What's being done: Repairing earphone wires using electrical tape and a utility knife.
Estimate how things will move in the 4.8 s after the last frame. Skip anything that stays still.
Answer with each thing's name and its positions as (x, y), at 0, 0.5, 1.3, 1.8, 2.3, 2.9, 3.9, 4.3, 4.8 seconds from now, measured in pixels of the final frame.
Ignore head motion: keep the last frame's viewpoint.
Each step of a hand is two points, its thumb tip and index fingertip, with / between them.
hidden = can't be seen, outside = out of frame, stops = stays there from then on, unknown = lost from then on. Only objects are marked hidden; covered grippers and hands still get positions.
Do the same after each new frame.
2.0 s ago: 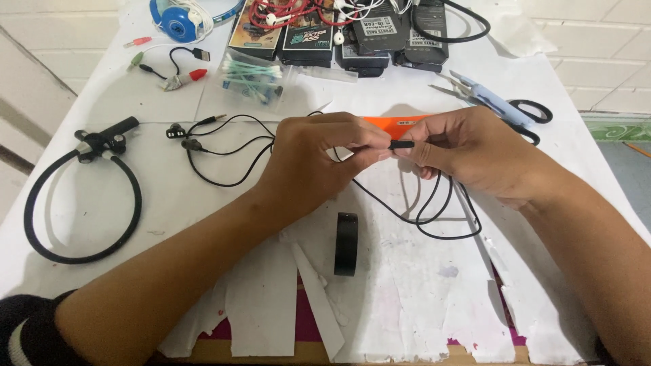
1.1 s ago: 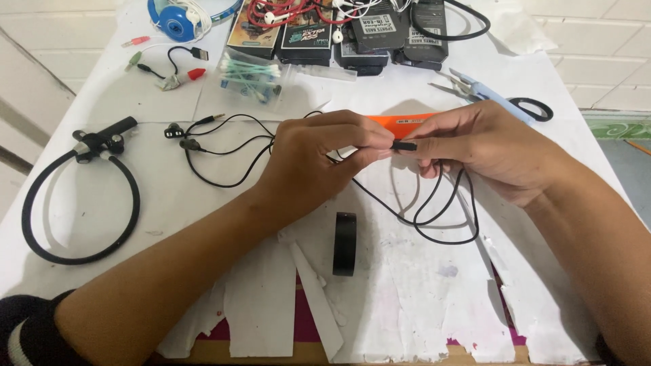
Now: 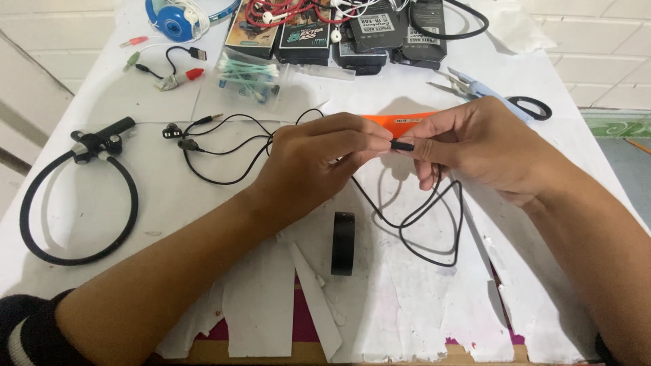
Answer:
left hand: (379, 146)/(386, 146) (382, 146)/(389, 146) (381, 143)/(386, 148) (381, 146)/(390, 143) (382, 146)/(390, 144) (376, 142)/(388, 137) (377, 139)/(384, 125) (376, 141)/(386, 130) (378, 141)/(386, 134)
right hand: (411, 152)/(403, 155) (399, 150)/(401, 162) (402, 150)/(401, 166) (399, 149)/(398, 169) (395, 151)/(397, 165) (393, 148)/(397, 166) (408, 140)/(402, 159) (408, 140)/(409, 160) (408, 142)/(404, 156)

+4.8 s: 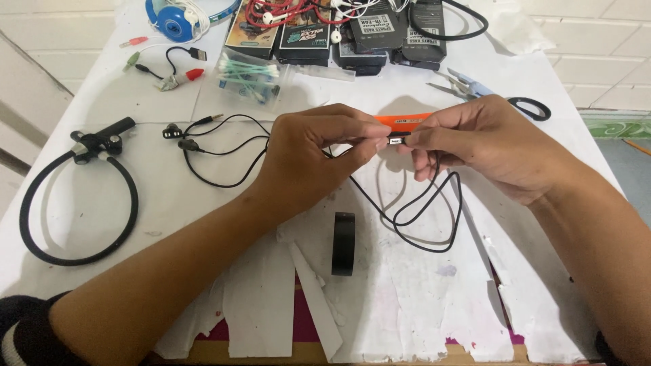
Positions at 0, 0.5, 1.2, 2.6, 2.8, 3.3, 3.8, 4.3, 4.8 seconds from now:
left hand: (379, 140)/(387, 134) (378, 137)/(386, 130) (373, 137)/(389, 133) (376, 130)/(389, 130) (373, 132)/(385, 129) (380, 137)/(385, 121) (381, 142)/(384, 125) (382, 142)/(381, 125) (379, 140)/(379, 121)
right hand: (409, 142)/(406, 156) (407, 135)/(408, 159) (414, 130)/(409, 149) (411, 126)/(404, 145) (412, 128)/(403, 143) (409, 132)/(400, 147) stops

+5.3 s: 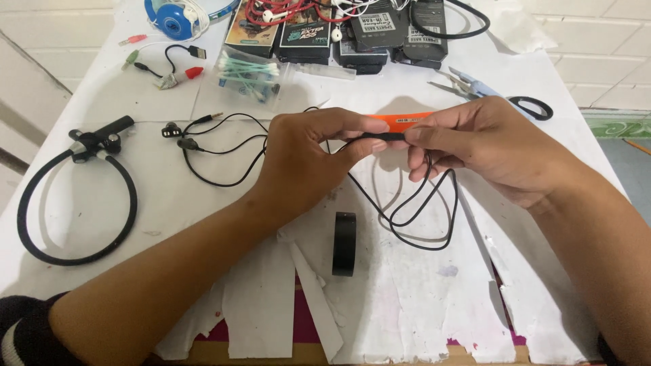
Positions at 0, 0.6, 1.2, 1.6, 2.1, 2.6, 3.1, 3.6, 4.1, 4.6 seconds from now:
left hand: (381, 143)/(381, 126) (386, 147)/(388, 136) (380, 142)/(387, 145) (381, 142)/(390, 141) (379, 138)/(385, 138) (377, 137)/(386, 141) (371, 134)/(383, 141) (376, 138)/(385, 143) (373, 135)/(386, 142) (371, 137)/(386, 150)
right hand: (406, 132)/(409, 166) (409, 135)/(410, 164) (413, 136)/(400, 150) (412, 135)/(399, 156) (410, 132)/(397, 150) (405, 130)/(404, 156) (403, 131)/(393, 142) (402, 128)/(409, 157) (398, 130)/(387, 133) (397, 131)/(387, 136)

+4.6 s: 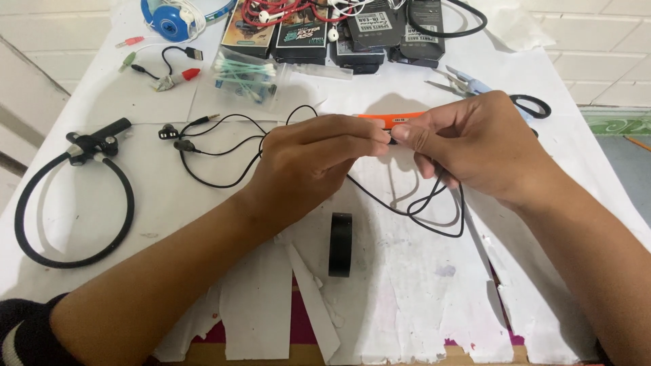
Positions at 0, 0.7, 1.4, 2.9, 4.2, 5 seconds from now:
left hand: (367, 136)/(382, 149) (365, 133)/(382, 151) (366, 135)/(382, 150) (376, 134)/(380, 130) (377, 138)/(377, 122) (382, 143)/(381, 128)
right hand: (394, 130)/(384, 135) (396, 137)/(390, 141) (396, 138)/(392, 148) stops

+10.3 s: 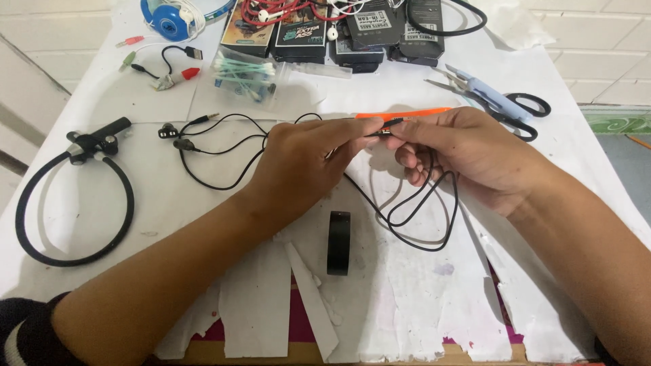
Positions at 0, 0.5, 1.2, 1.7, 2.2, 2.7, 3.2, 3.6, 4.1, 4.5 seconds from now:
black wired earphones with inline remote: (386, 130) (383, 130) (390, 134) (392, 135) (393, 135) (393, 135) (394, 133) (395, 133) (396, 135) (401, 146)
left hand: (364, 137)/(377, 122) (363, 139)/(373, 124) (368, 144)/(380, 128) (367, 146)/(379, 135) (364, 143)/(378, 136) (370, 146)/(379, 136) (372, 145)/(380, 133) (371, 143)/(379, 132) (370, 141)/(379, 132) (371, 146)/(387, 142)
right hand: (391, 125)/(385, 149) (393, 127)/(379, 150) (399, 132)/(383, 147) (398, 143)/(394, 156) (399, 141)/(398, 160) (401, 141)/(391, 158) (396, 138)/(392, 155) (398, 135)/(388, 155) (406, 121)/(399, 151) (415, 139)/(389, 148)

